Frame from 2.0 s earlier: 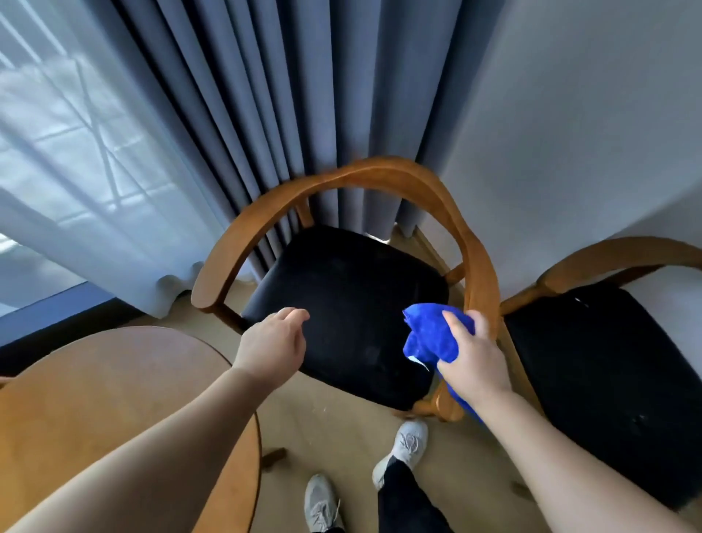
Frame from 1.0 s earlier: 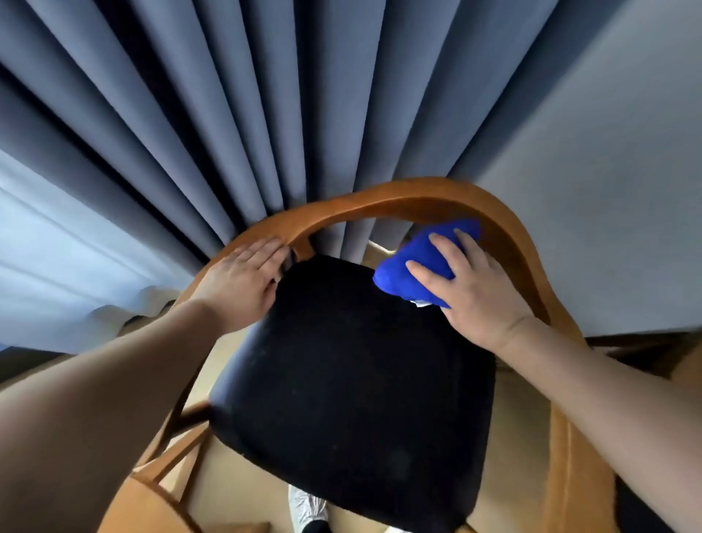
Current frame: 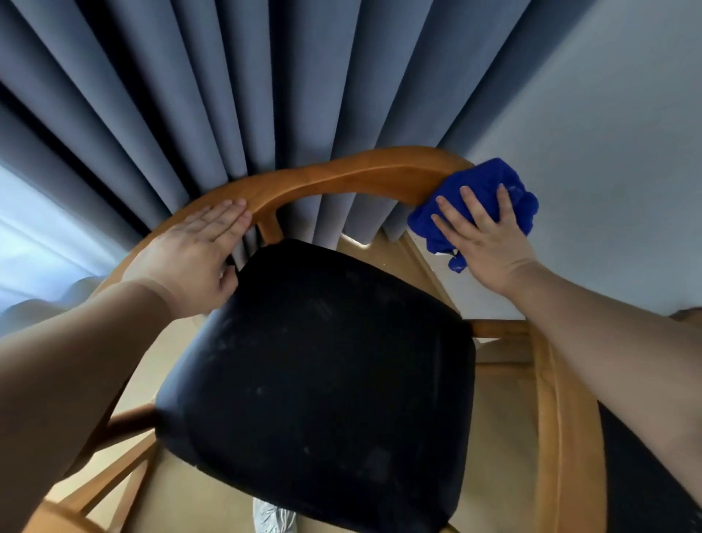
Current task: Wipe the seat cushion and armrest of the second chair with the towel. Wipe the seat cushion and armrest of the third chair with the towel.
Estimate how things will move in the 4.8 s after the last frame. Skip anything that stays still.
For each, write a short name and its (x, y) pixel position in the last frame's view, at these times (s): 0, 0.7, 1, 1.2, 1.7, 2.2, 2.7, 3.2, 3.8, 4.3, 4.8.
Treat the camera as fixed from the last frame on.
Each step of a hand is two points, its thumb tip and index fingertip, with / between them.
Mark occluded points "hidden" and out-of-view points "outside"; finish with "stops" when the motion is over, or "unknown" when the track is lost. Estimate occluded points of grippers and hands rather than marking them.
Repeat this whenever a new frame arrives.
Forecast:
blue towel: (474, 206) (446, 193) (355, 173) (336, 179) (453, 215) hidden hidden hidden hidden outside outside
left hand: (229, 268)/(237, 216) (229, 273)/(240, 212) (228, 273)/(240, 214) (226, 270)/(239, 216) (247, 273)/(259, 220) unknown
right hand: (472, 255)/(443, 211) (438, 234)/(402, 196) (350, 216)/(304, 188) (343, 218)/(294, 185) (444, 262)/(430, 185) unknown

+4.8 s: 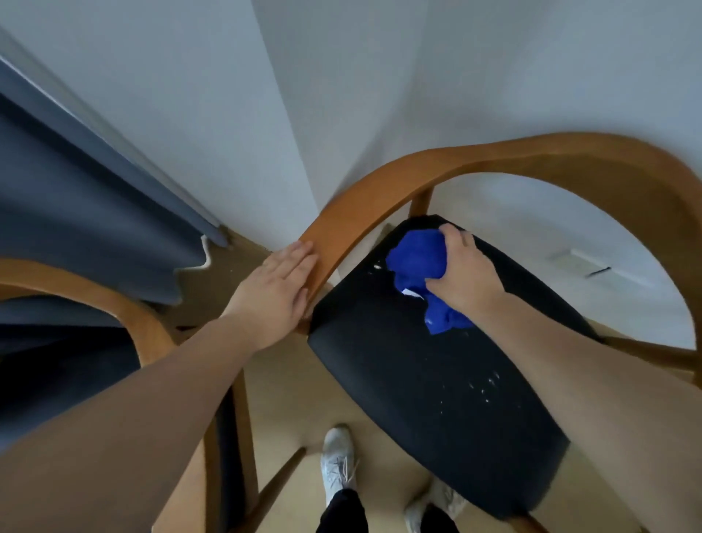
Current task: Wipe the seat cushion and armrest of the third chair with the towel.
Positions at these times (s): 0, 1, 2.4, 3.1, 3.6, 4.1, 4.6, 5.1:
blue towel: (426, 273) (425, 241) (422, 241) (349, 322) (397, 292) (463, 242) (409, 319) (372, 412)
left hand: (307, 288)/(314, 254) (317, 281)/(314, 259) (313, 288)/(318, 258) (312, 289)/(316, 259) (313, 291)/(316, 258) (312, 290)/(316, 258) (311, 292)/(316, 255) (318, 313)/(334, 283)
right hand: (427, 285)/(440, 231) (405, 263)/(419, 224) (403, 253)/(413, 226) (331, 359)/(329, 329) (389, 319)/(395, 288) (442, 247)/(462, 225) (390, 345)/(398, 319) (359, 443)/(364, 407)

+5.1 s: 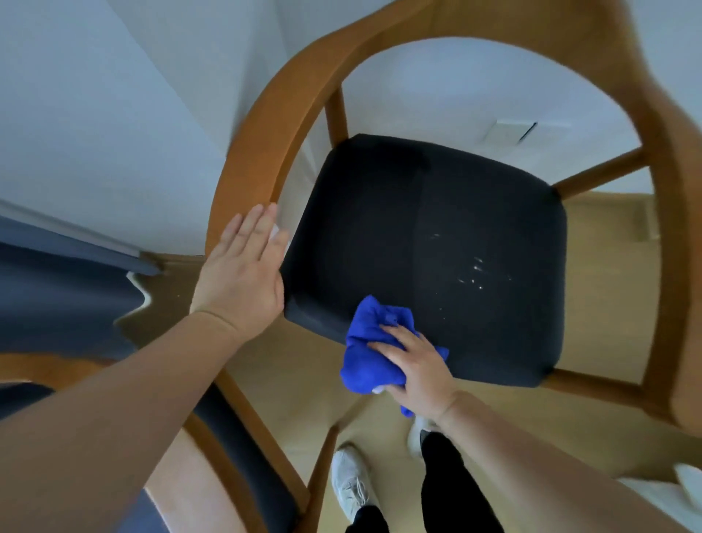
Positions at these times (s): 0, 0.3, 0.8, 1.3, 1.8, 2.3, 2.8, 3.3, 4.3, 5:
blue towel: (382, 349) (434, 223) (437, 155) (437, 164) (432, 262) (441, 332) (478, 169) (478, 174) (489, 297) (516, 174)
left hand: (276, 266)/(280, 228) (366, 289)/(368, 256) (370, 319)/(368, 287) (370, 316)/(369, 284) (371, 318)/(369, 286) (373, 317)/(370, 287) (399, 310)/(396, 282) stops
right hand: (382, 385)/(372, 348) (437, 241)/(439, 205) (432, 166)/(434, 141) (425, 187)/(426, 159) (422, 296)/(418, 263) (442, 373)/(426, 337) (475, 187)/(474, 151) (468, 198)/(470, 167) (485, 322)/(492, 283) (506, 186)/(514, 152)

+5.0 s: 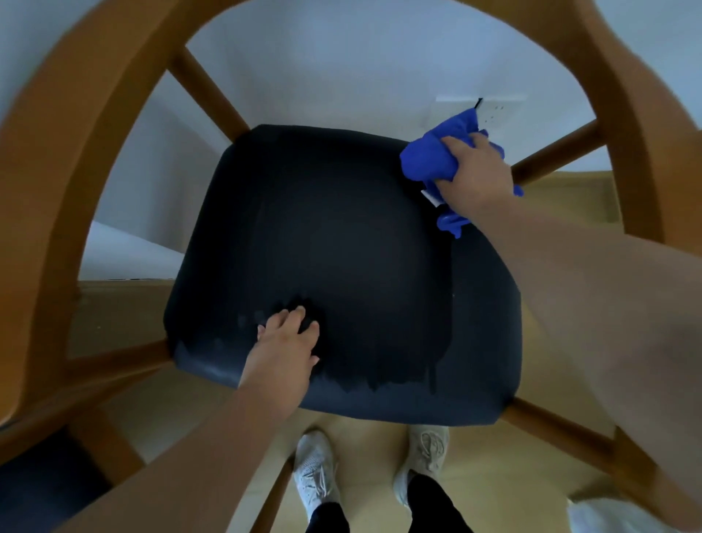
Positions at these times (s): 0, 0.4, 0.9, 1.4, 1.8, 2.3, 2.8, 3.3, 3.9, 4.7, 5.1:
blue towel: (450, 163) (451, 169) (467, 256) (461, 346) (509, 215) (501, 245) (485, 369) (382, 371) (232, 336) (363, 405) hidden
left hand: (318, 350)/(316, 315) (317, 348)/(315, 313) (317, 348)/(315, 313) (317, 351)/(315, 316) (319, 350)/(318, 314) (318, 348)/(317, 313) (316, 351)/(314, 315) (189, 413)/(204, 371) (45, 458)/(74, 410) (101, 514)/(115, 444) unknown
right hand: (439, 178)/(445, 135) (443, 201)/(448, 148) (450, 295)/(463, 240) (449, 386)/(464, 329) (503, 238)/(517, 187) (488, 282)/(506, 232) (451, 404)/(489, 356) (344, 406)/(367, 355) (250, 377)/(208, 337) (387, 438)/(333, 397) unknown

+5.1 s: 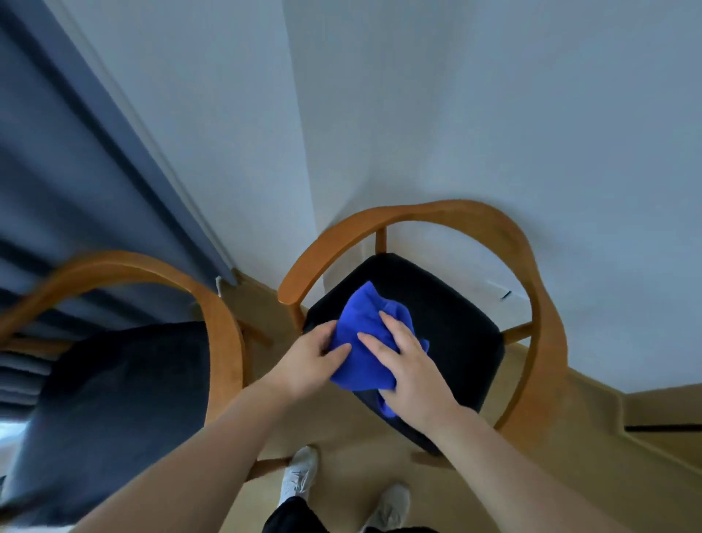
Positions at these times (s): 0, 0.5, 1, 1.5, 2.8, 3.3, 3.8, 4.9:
blue towel: (371, 343) (361, 338) (288, 260) (295, 270) (301, 272) (332, 249) (360, 218) (456, 209)
left hand: (352, 343)/(359, 326) (334, 324)/(356, 306) (266, 253)/(272, 248) (290, 273)/(291, 271) (262, 282)/(268, 276) (296, 277)/(301, 268) (331, 261)/(333, 238) (388, 252)/(391, 235)
right hand: (373, 379)/(359, 329) (378, 318)/(362, 257) (307, 240)/(296, 225) (316, 260)/(306, 253) (306, 294)/(288, 277) (341, 269)/(320, 252) (362, 235)/(347, 214) (442, 222)/(439, 202)

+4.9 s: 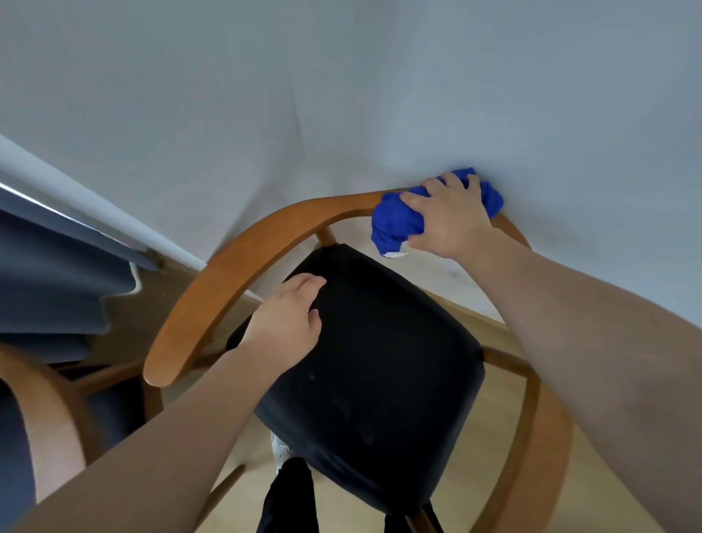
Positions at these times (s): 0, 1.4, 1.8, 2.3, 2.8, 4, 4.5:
blue towel: (430, 211) (532, 334) (534, 417) (501, 518) outside (494, 284) (403, 221)
left hand: (315, 304)/(321, 270) (392, 350)/(405, 317) (387, 390)/(411, 359) (356, 484)/(379, 446) outside/(317, 507) (280, 282)/(287, 244) (278, 285)/(288, 246)
right hand: (406, 235)/(404, 196) (509, 345)/(519, 308) (508, 424)/(528, 386) (471, 523)/(493, 478) outside (499, 282)/(501, 279) (392, 202)/(431, 231)

